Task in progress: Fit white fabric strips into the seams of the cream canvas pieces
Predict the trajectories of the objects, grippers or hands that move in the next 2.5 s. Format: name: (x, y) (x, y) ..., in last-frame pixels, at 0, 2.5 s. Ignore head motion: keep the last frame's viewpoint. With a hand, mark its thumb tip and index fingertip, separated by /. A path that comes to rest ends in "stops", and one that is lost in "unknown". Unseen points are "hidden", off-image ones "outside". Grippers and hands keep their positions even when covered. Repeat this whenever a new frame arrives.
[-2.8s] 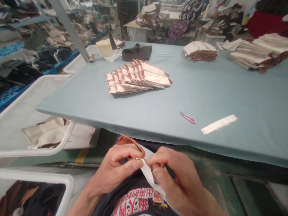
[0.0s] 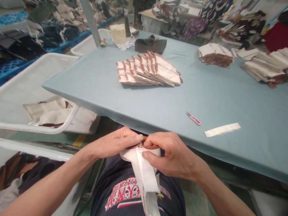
cream canvas piece with brown trim: (144, 168) (162, 161)
left hand: (145, 138)/(127, 151) (169, 138)/(150, 151)
right hand: (148, 151)/(152, 157) (162, 146)/(171, 159)

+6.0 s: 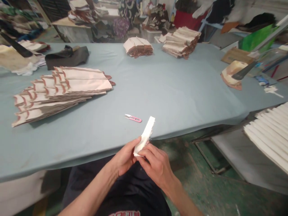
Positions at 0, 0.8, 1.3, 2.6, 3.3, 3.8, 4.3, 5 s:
bunch of white fabric strips: (145, 137) (95, 164) (80, 169) (98, 172) (88, 187) (76, 196) (63, 207) (79, 197)
white fabric strip: hidden hidden hidden (107, 147) (117, 123) (115, 97) (117, 116) (120, 124)
left hand: (143, 138)/(149, 144) (85, 146)/(91, 145) (48, 164)/(70, 157) (84, 193)/(97, 189) outside unknown
right hand: (139, 154)/(139, 160) (95, 184)/(90, 197) (70, 191)/(75, 202) (95, 146)/(100, 152) (107, 102)/(111, 104) (109, 78)/(112, 86) (108, 129)/(110, 131) (90, 195)/(78, 192)

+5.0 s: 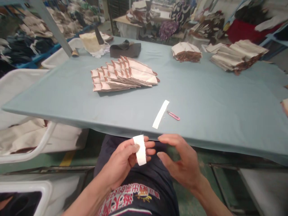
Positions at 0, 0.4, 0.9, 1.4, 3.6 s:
bunch of white fabric strips: (140, 149) (142, 149) (137, 147) (134, 147) (133, 162)
left hand: (144, 145)/(148, 139) (145, 145)/(149, 139) (142, 145)/(148, 145) (135, 145)/(133, 157) (136, 158)/(137, 171)
right hand: (161, 148)/(159, 141) (151, 152)/(144, 152) (141, 153)/(145, 160) (138, 144)/(145, 155) (138, 123)/(141, 119)

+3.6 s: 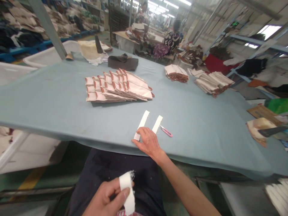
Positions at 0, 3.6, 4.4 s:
bunch of white fabric strips: (128, 191) hidden (135, 189)
right hand: (133, 139)/(136, 135) (188, 147)/(188, 139) (142, 186)/(133, 186)

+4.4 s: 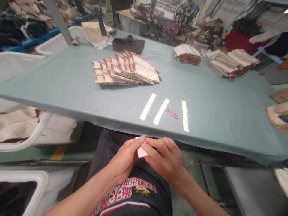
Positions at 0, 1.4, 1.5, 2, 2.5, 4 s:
bunch of white fabric strips: (142, 148) (150, 143) (151, 143) (149, 138) (156, 144) (148, 154)
left hand: (149, 137)/(152, 144) (155, 142)/(157, 140) (156, 142)/(158, 139) (153, 140)/(149, 130) (144, 139)/(145, 129) (146, 143)/(141, 146)
right hand: (148, 148)/(140, 146) (162, 151)/(154, 143) (161, 143)/(152, 140) (151, 135)/(147, 142) (153, 133)/(148, 140) unknown

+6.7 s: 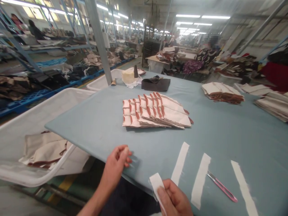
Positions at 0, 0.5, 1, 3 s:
bunch of white fabric strips: hidden hidden (150, 214) (123, 163)
cream canvas piece with brown trim: (140, 123) (137, 123) (114, 166) hidden
small stack of cream canvas pieces: (135, 112) (135, 112) (109, 149) (98, 174)
left hand: (130, 147)/(128, 149) (132, 117)/(129, 120) (97, 164)/(94, 172) unknown

